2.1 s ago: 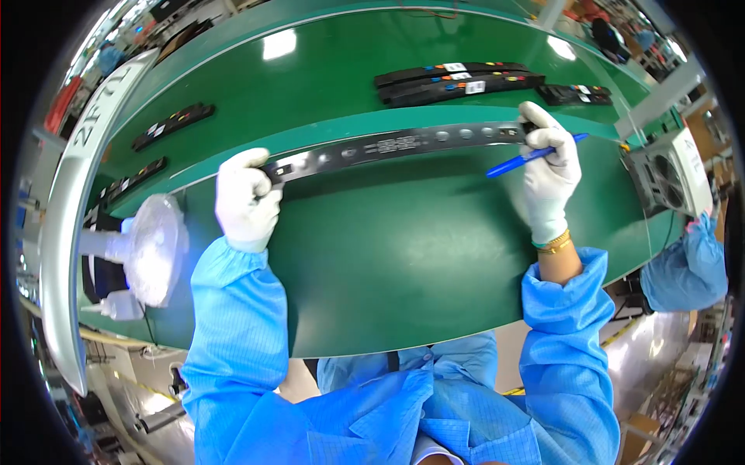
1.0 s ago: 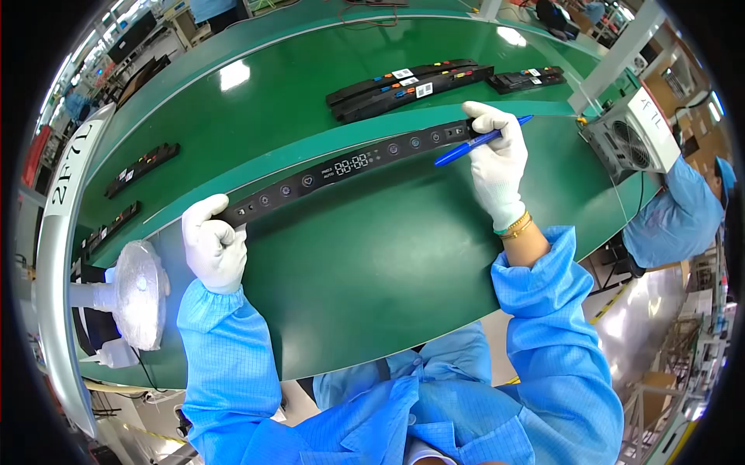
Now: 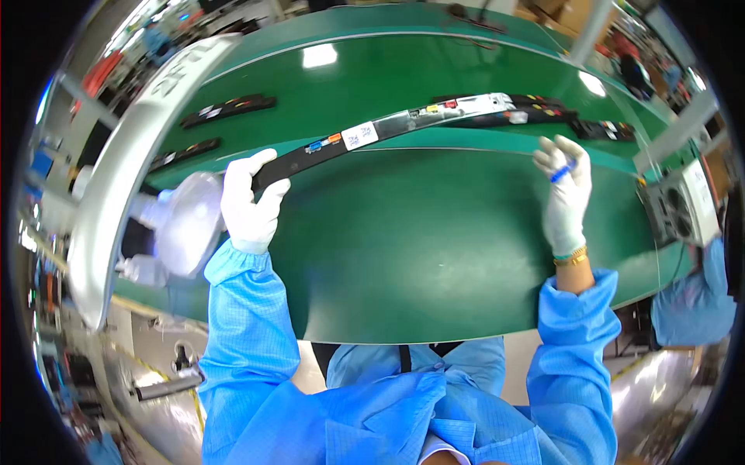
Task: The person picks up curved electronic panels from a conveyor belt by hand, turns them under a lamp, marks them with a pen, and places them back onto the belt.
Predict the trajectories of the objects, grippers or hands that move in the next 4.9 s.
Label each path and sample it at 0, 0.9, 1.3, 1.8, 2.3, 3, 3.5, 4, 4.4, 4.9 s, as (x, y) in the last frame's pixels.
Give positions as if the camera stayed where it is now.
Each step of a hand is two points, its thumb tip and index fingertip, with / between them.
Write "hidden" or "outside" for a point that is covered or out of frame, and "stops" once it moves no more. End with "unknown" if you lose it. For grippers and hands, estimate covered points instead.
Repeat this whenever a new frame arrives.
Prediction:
curved black electronic panel: (382, 129) (204, 169) (210, 156) (208, 157) (208, 155) (213, 151) stops
blue pen: (562, 172) (522, 182) stops
left hand: (283, 184)/(268, 156) (146, 296)/(137, 284) (148, 299)/(135, 287) (145, 305)/(133, 291) (146, 304)/(133, 291) (146, 299)/(136, 288) stops
right hand: (559, 152)/(558, 138) (513, 173)/(513, 155) (513, 173)/(513, 154) (512, 173)/(512, 153) (510, 172)/(511, 152) stops

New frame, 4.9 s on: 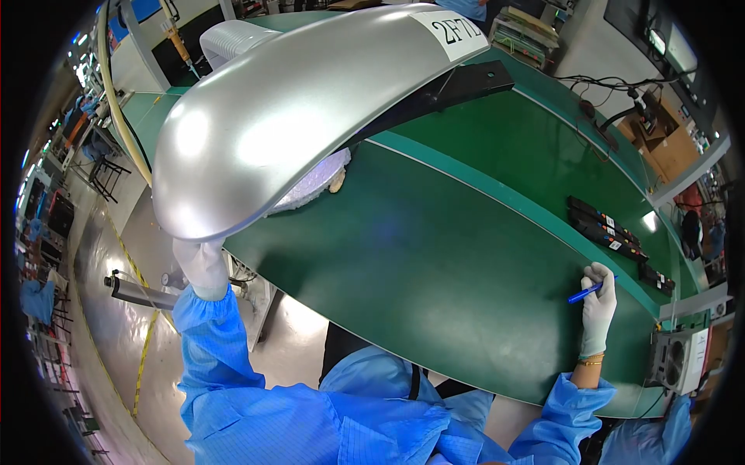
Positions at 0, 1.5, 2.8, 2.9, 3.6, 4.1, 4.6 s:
curved black electronic panel: (387, 119) (519, 246) (521, 247) (521, 247) (518, 244) (512, 233) (511, 234)
blue pen: (590, 291) (574, 285) (568, 286) (567, 286) (570, 288) (560, 266) (558, 277)
left hand: (215, 220)/(202, 195) (459, 225)/(469, 205) (463, 222)/(472, 198) (467, 224)/(476, 201) (465, 221)/(471, 198) (464, 217)/(469, 196) (460, 217)/(468, 194)
right hand: (587, 279)/(594, 265) (568, 280)/(579, 265) (563, 283)/(574, 272) (563, 284)/(573, 272) (561, 289)/(570, 265) (550, 270)/(563, 255) (555, 276)/(562, 257)

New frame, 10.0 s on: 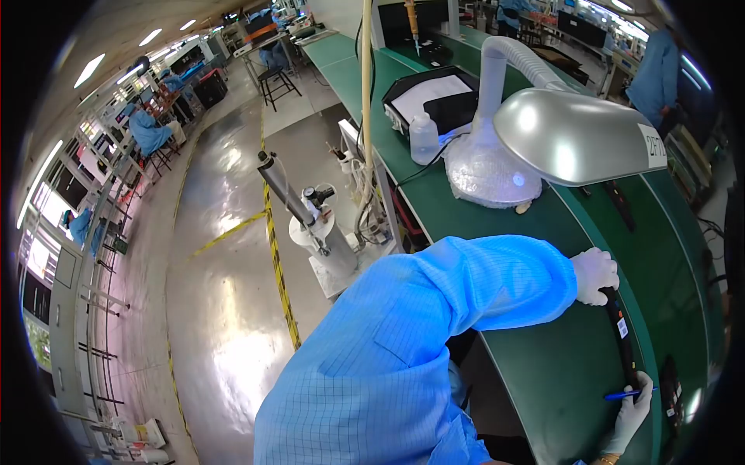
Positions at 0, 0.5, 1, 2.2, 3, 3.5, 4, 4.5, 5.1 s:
curved black electronic panel: (625, 335) (624, 335) (623, 335) (623, 335) hidden hidden (616, 314) (631, 335) (628, 366)
blue pen: (629, 393) (631, 386) (627, 390) (629, 392) (621, 389) (625, 386) (630, 382) (634, 378) (642, 395)
curved black electronic panel: (583, 174) (583, 174) (583, 174) (583, 174) hidden hidden hidden (590, 180) (672, 362)

